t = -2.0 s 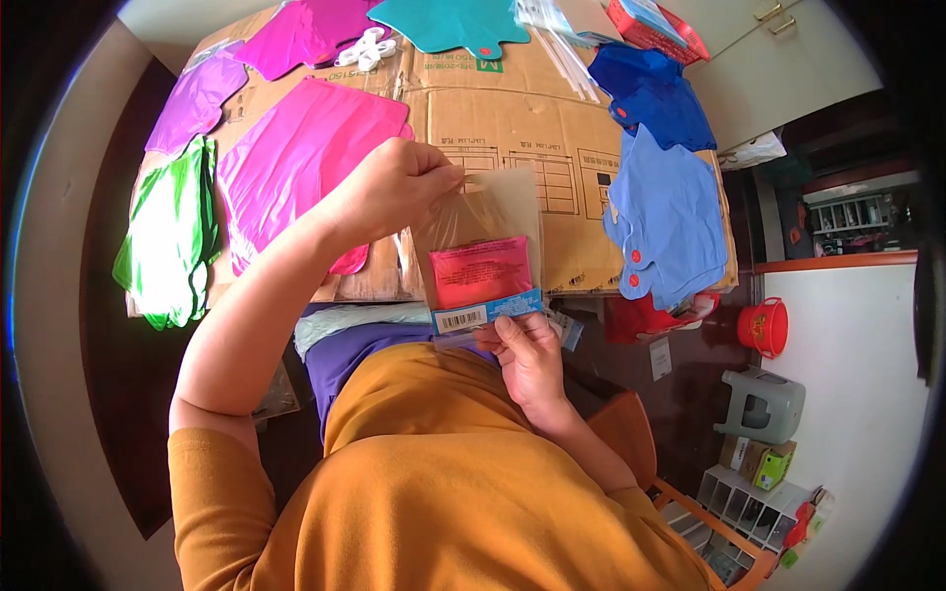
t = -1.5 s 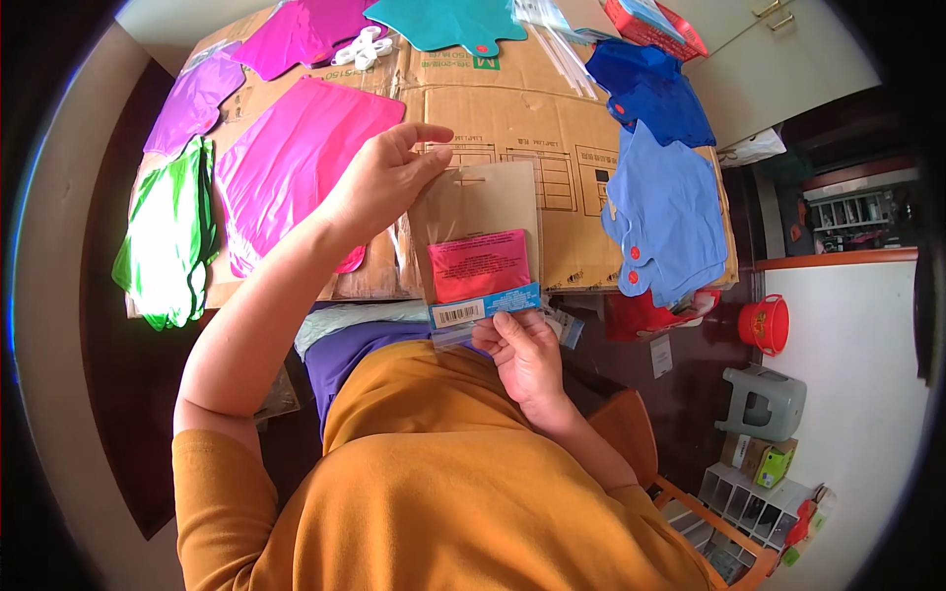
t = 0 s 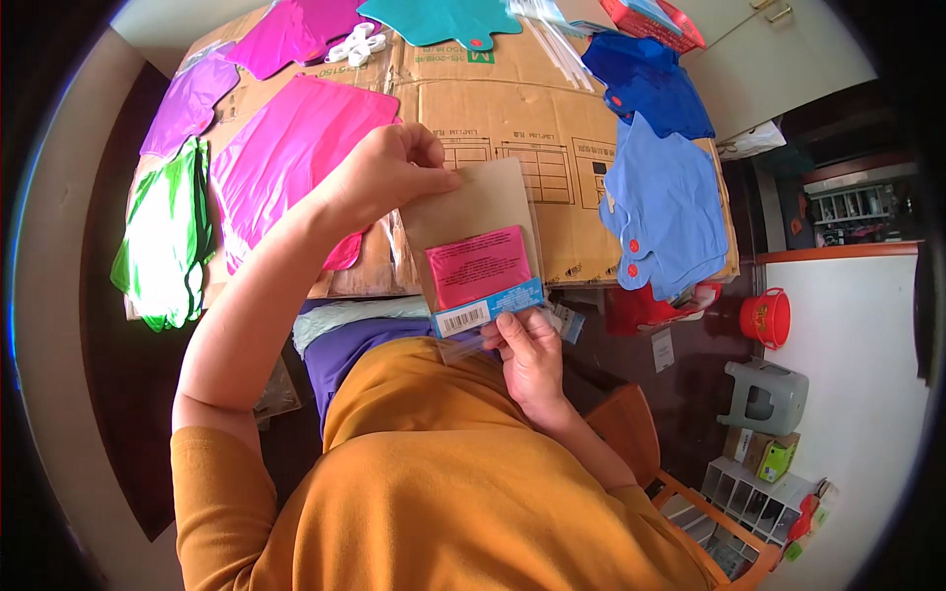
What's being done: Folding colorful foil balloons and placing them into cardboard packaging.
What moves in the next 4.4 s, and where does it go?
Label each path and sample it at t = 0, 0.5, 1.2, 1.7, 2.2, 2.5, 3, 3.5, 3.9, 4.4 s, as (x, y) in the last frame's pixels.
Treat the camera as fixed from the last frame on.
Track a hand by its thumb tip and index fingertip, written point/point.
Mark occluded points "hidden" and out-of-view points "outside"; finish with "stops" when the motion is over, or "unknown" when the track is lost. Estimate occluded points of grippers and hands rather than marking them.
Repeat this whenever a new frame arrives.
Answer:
clear packet with cardboard backing and folded balloons: (475, 247) (485, 235) (483, 208) (470, 181) (466, 190) (469, 190) (471, 199) stops
thin white plastic straw: hidden hidden hidden (547, 30) (560, 47) (569, 278) (527, 284) (540, 253) (524, 221) (524, 198)
left hand: (448, 171)/(443, 165) (480, 230)/(479, 219) (485, 289)/(503, 208) (484, 270)/(495, 225) (476, 268)/(463, 250) (470, 259)/(471, 246) (471, 245)/(467, 235) (474, 251)/(470, 237) (471, 268)/(477, 245) (463, 275)/(475, 253)
right hand: (505, 316)/(498, 315) (491, 302)/(485, 300) (508, 283)/(494, 306) (563, 60)/(569, 63) (569, 107)/(574, 107) (607, 311)/(611, 307) (574, 305)/(580, 299) (564, 296)/(568, 292) (533, 278)/(534, 266) (554, 279)/(564, 276)

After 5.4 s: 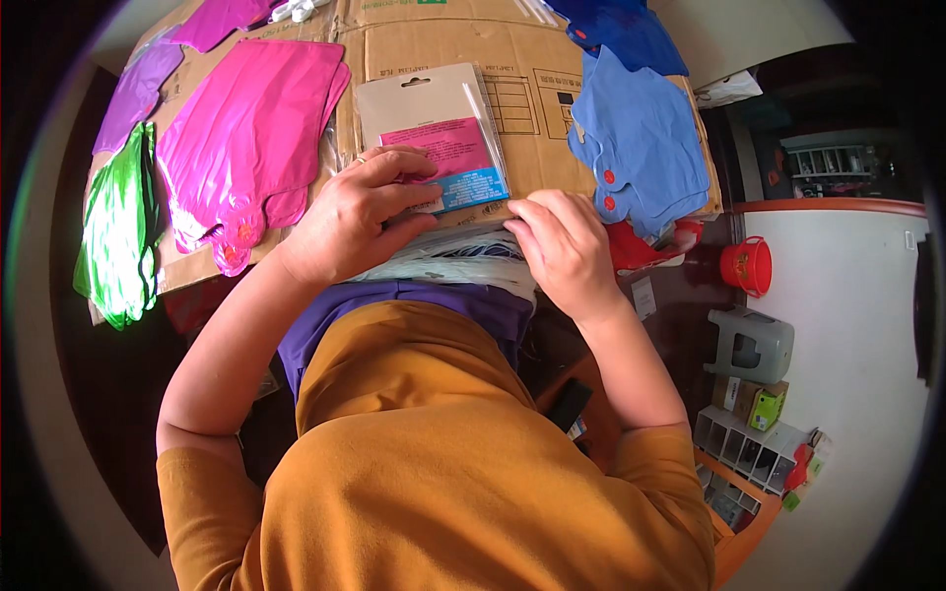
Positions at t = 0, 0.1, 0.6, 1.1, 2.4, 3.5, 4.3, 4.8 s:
clear packet with cardboard backing and folded balloons: (432, 139) (434, 139) (431, 140) (429, 153) (736, 186) hidden hidden hidden
thin adhesive backing strip: (473, 222) (470, 230) (517, 348) hidden hidden hidden hidden hidden
pink foil balloon: (251, 133) (251, 133) (251, 133) (251, 133) (251, 133) (231, 117) hidden (409, 58)
left hand: (421, 223)/(434, 192) (425, 223)/(435, 193) (421, 224)/(431, 193) (401, 239)/(399, 226) (392, 254)/(407, 224) (244, 216)/(234, 209) (241, 221)/(225, 163) (150, 244)/(140, 216)
right hand: (515, 223)/(520, 208) (513, 221)/(516, 207) (539, 337)/(550, 338) (496, 230)/(490, 206) (739, 235)/(732, 238) (261, 176)/(253, 159) unknown

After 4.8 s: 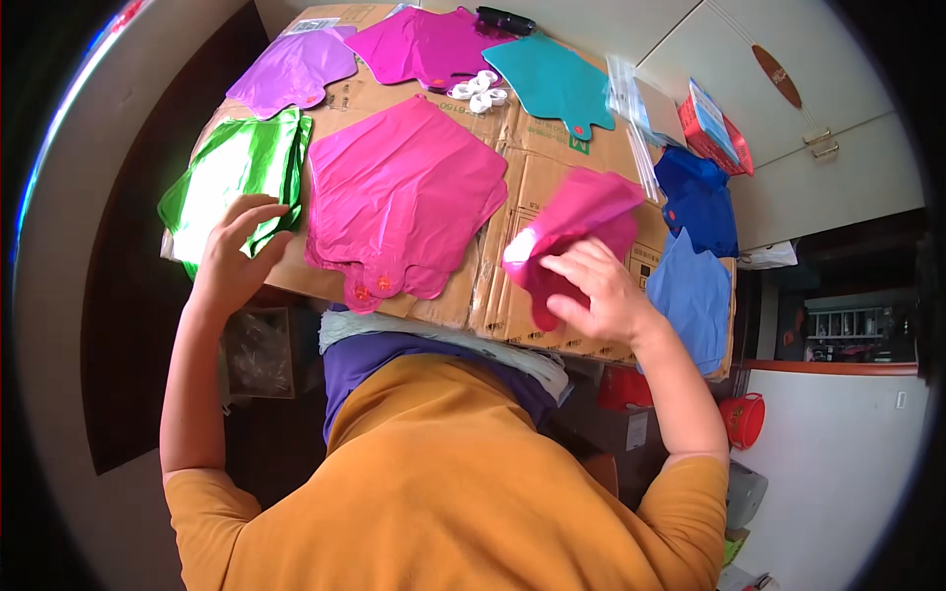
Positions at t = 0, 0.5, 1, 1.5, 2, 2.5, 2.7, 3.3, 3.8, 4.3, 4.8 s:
pink foil balloon: (576, 229) (569, 240) (529, 191) stops
green foil balloon: (234, 180) (234, 180) (234, 180) (234, 180) (230, 187) (230, 181) (229, 174) outside (300, 2) (295, 54) (295, 55)
lavender foil balloon: (293, 69) (293, 69) (293, 69) (293, 69) (293, 69) (293, 69) (293, 69) (293, 69) (293, 69) (314, 99) (317, 96)
left hand: (283, 238)/(283, 207) (291, 230)/(293, 210) (249, 276)/(251, 248) (231, 292)/(235, 263) (243, 276)/(244, 260) (243, 242)/(234, 237) (245, 228)/(228, 221) (242, 237)/(231, 216) (309, 115)/(313, 105) (308, 105)/(305, 103) (316, 92)/(302, 92)
right hand: (552, 302)/(551, 266) (568, 307)/(561, 264) (400, 211)/(393, 188) (292, 213)/(288, 214) (276, 222)/(274, 221) (258, 224)/(255, 225) (252, 218)/(252, 212) outside outside (321, 79)/(315, 78) (324, 92)/(324, 90)

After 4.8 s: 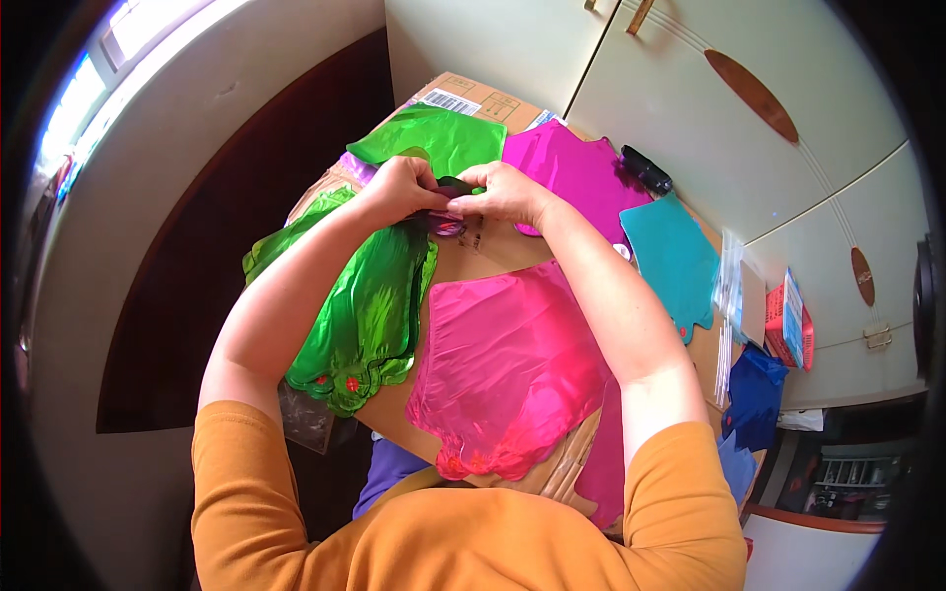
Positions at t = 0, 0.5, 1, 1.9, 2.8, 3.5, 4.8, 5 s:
green foil balloon: (432, 140) (437, 108) (619, 75) (570, 149) (695, 255) (705, 258) (789, 399) (780, 397)
lavender foil balloon: (446, 207) (439, 140) (705, 112) (548, 164) hidden hidden hidden hidden
magenta foil balloon: (573, 174) (573, 174) (573, 174) (580, 186) (735, 269) (734, 269) (789, 428) (780, 432)
dark blue foil balloon: (757, 396) (757, 396) (757, 396) (757, 396) (757, 396) (757, 396) (746, 381) (745, 374)
left hand: (447, 203)/(431, 194) (451, 211)/(447, 206) (539, 243)/(557, 226) (563, 220)/(563, 208) (658, 325)/(672, 322) (680, 300)/(678, 291) (710, 411)/(721, 415) (723, 410)/(727, 405)
right hand: (456, 208)/(455, 199) (484, 129)/(493, 132) (640, 121)/(634, 112) (580, 192)/(581, 183) (691, 297)/(687, 286) (696, 311)/(692, 287) (757, 415)/(758, 416) (749, 410)/(746, 412)

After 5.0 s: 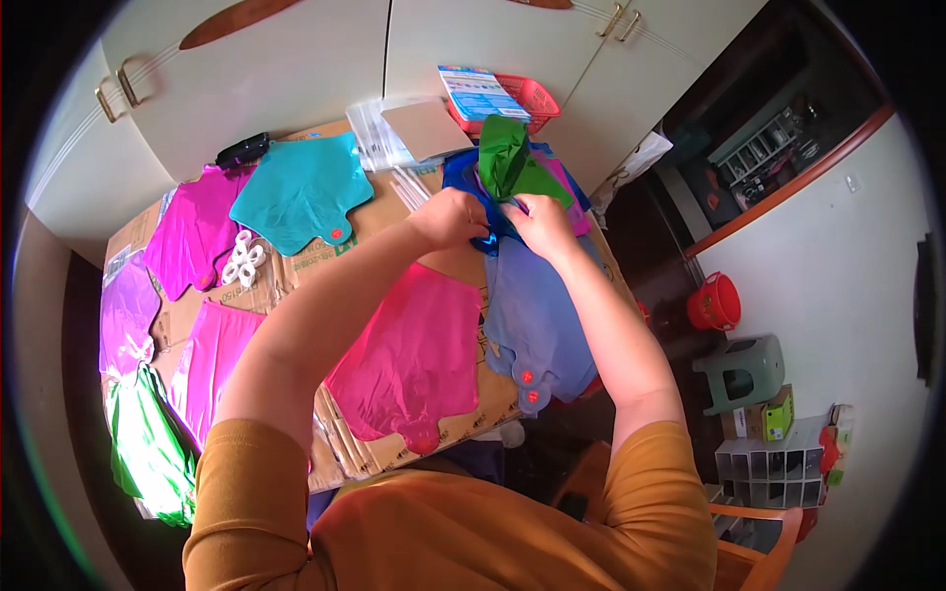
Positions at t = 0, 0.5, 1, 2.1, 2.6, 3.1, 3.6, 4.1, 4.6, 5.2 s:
pink foil balloon: (411, 358) (411, 358) (411, 358) (411, 358) (411, 358) (411, 358) (411, 358) (411, 358) (414, 485) (417, 476)
green foil balloon: (517, 165) (515, 149) (725, 38) (562, 278) (568, 265) (512, 238) (398, 191) (366, 348) (358, 426) (376, 401)
lavender foil balloon: hidden hidden hidden hidden hidden hidden hidden (378, 274) (377, 353) hidden
magenta foil balloon: (566, 189) hidden hidden (610, 291) (609, 283) (565, 293) (512, 304) (451, 318) (451, 410) (468, 392)
teal foil balloon: hidden hidden (691, 165) hidden hidden (736, 296) hidden hidden hidden hidden
dark blue foil balloon: (473, 185) (491, 178) (700, 96) (563, 324) (546, 283) (768, 182) (613, 208) (304, 304) (285, 367) (294, 380)
light blue foil balloon: (532, 318) (532, 318) (532, 318) (532, 386) (549, 381) (727, 240) hidden hidden hidden hidden
left hand: (480, 232)/(481, 225) (508, 227)/(510, 211) (502, 235)/(490, 211) (540, 356)/(537, 345) (529, 359)/(544, 346) (538, 343)/(532, 314) (462, 504)/(469, 492) (417, 472)/(427, 465) (376, 501)/(431, 463) (402, 450)/(437, 437)
right hand: (505, 206)/(509, 210) (520, 195)/(523, 192) (748, 91)/(753, 98) (563, 338)/(562, 326) (574, 329)/(577, 312) (773, 218)/(774, 216) (439, 253)/(436, 234) (426, 399)/(424, 376) (432, 493)/(418, 457) (433, 488)/(419, 447)

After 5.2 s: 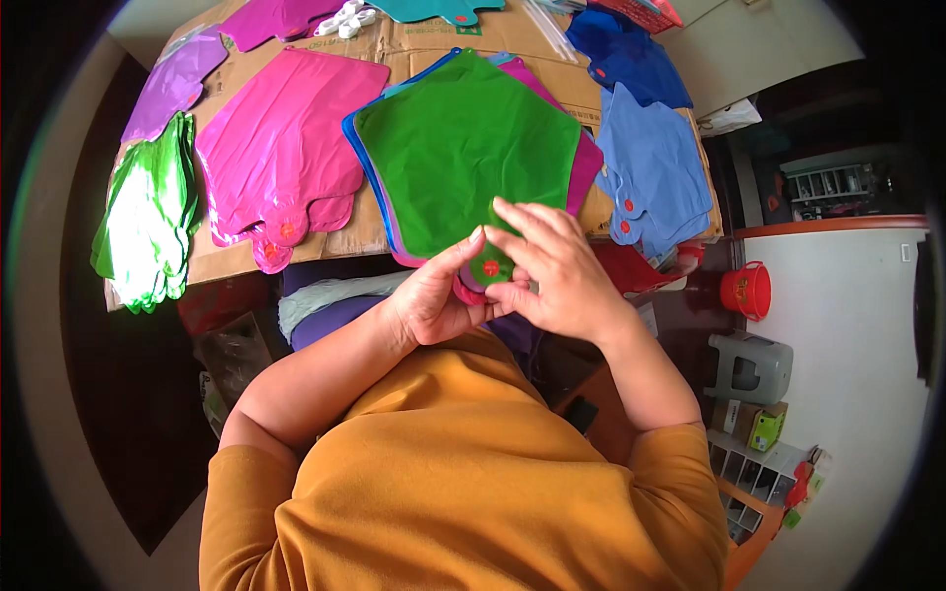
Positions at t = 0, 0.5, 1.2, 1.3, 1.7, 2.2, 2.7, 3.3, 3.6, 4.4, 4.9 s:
pink foil balloon: (464, 290) (527, 271) (533, 291) (540, 294) (561, 275) (525, 302) (506, 307) (562, 250) (561, 260) (557, 258) (570, 273)
green foil balloon: (466, 160) (480, 168) (483, 178) (482, 180) (493, 180) (480, 183) (413, 201) (464, 172) (460, 187) (444, 170) (471, 183)
lavender foil balloon: hidden hidden (428, 95) (430, 93) (379, 138) (363, 143) hidden hidden hidden (414, 73) (363, 138)
magenta foil balloon: (585, 165) (597, 175) (605, 191) (606, 184) (536, 74) (595, 203) (595, 199) (594, 193) (584, 172) (556, 155) hidden
dark blue foil balloon: (359, 140) (361, 136) (441, 81) (443, 80) (445, 80) (433, 84) (457, 101) (433, 63) (471, 98) (563, 202) (589, 226)
light blue foil balloon: hidden hidden hidden hidden hidden hidden (525, 133) (515, 92) (510, 73) hidden hidden
left hand: (476, 225)/(514, 233) (490, 258)/(497, 273) (492, 280)/(503, 279) (497, 281)/(507, 280) (487, 289)/(497, 292) (482, 281)/(503, 281) (465, 280)/(477, 299) (474, 284)/(479, 306) (475, 286)/(488, 289) (460, 279)/(474, 282) (474, 285)/(485, 291)
right hand: (494, 289)/(497, 230) (615, 171)/(618, 172) (548, 120)/(542, 113) (517, 95)/(528, 95) (533, 111)/(532, 107) (513, 112)/(504, 104) (543, 242)/(529, 173) (559, 97)/(534, 95) (489, 115)/(473, 112) (547, 122)/(539, 144) (575, 182)/(564, 154)

